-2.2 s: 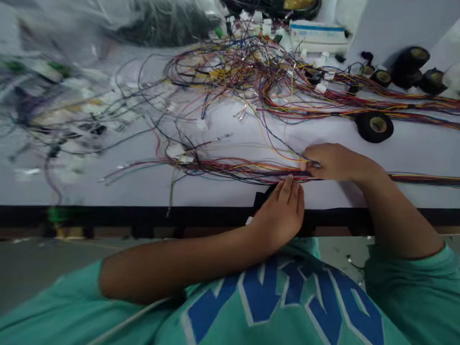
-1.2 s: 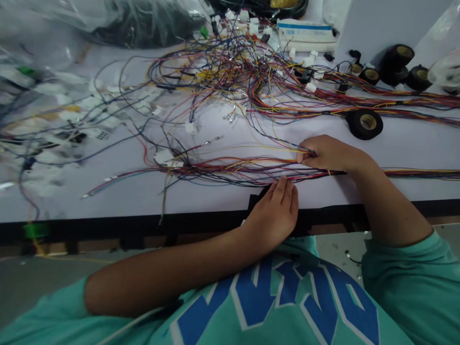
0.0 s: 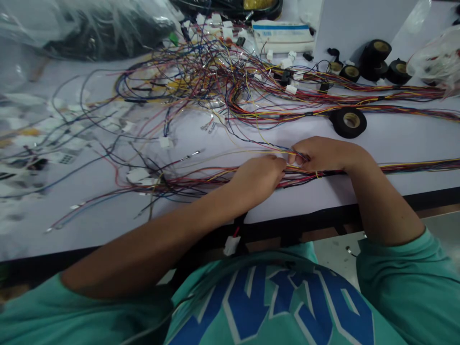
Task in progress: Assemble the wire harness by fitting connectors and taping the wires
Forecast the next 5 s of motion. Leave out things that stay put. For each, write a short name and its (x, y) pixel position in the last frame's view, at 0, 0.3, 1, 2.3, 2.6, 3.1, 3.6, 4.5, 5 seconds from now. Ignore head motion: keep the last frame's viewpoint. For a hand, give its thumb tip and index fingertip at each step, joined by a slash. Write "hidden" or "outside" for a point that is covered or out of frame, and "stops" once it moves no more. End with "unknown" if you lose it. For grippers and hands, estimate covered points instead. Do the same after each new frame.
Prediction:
multicolored wire harness: (289, 175) (289, 176) (292, 175) (297, 174) (298, 174) (294, 173) (294, 173) (293, 174) (296, 171)
left hand: (279, 172)/(279, 171) (276, 173)/(280, 171) (276, 182)/(278, 179) (285, 177)/(284, 178) (287, 183)/(283, 185) (283, 175)/(278, 174) (284, 168)/(282, 168) (280, 165)/(281, 161) (277, 177)/(280, 181)
right hand: (305, 168)/(295, 170) (306, 168)/(295, 170) (303, 165)/(298, 168) (305, 165)/(297, 167) (305, 163)/(298, 167) (304, 163)/(297, 168) (302, 160)/(296, 165) (298, 167)/(293, 172) (295, 160)/(291, 160)

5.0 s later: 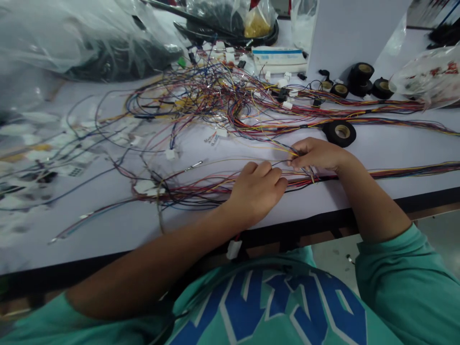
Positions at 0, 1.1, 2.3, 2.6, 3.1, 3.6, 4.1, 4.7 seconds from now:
multicolored wire harness: (293, 178) (293, 179) (292, 183) (291, 184) (288, 184) (279, 182) (277, 186) (288, 184)
left hand: (276, 184)/(278, 189) (276, 175)/(279, 174) (277, 176)/(281, 172) (273, 176)/(279, 176) (265, 178)/(275, 176) (255, 187)/(261, 179) (257, 196)/(265, 183) (279, 171)/(275, 178)
right hand: (292, 168)/(288, 169) (291, 171)/(288, 170) (289, 173)/(284, 179) (290, 176)/(287, 182) (290, 172)/(282, 172) (283, 161)/(286, 162) (284, 170)/(288, 168) (278, 159)/(292, 162)

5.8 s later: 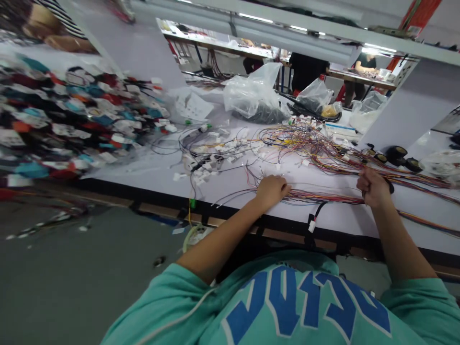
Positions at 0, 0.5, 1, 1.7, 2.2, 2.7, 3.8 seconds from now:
multicolored wire harness: (320, 196) (297, 195) (286, 192) (286, 192) (288, 192) (287, 193) (304, 195)
left hand: (289, 186)/(285, 189) (279, 178)/(282, 176) (273, 166)/(271, 167) (270, 165)/(269, 168) (275, 161)/(276, 165) (276, 166)/(278, 168) (263, 173)/(262, 170)
right hand: (364, 168)/(364, 175) (284, 178)/(286, 184) (272, 170)/(277, 179) (274, 163)/(279, 174) (279, 164)/(279, 171) unknown

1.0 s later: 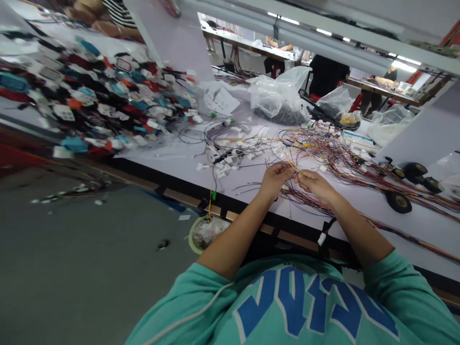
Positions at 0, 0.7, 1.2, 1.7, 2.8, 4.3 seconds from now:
multicolored wire harness: (305, 196) (303, 196) (304, 197) (304, 198) (319, 202) (299, 192)
left hand: (296, 169)/(293, 170) (290, 167)/(289, 170) (296, 164)/(297, 169) (295, 169)/(298, 171) (281, 175)/(281, 172) (253, 159)/(250, 158)

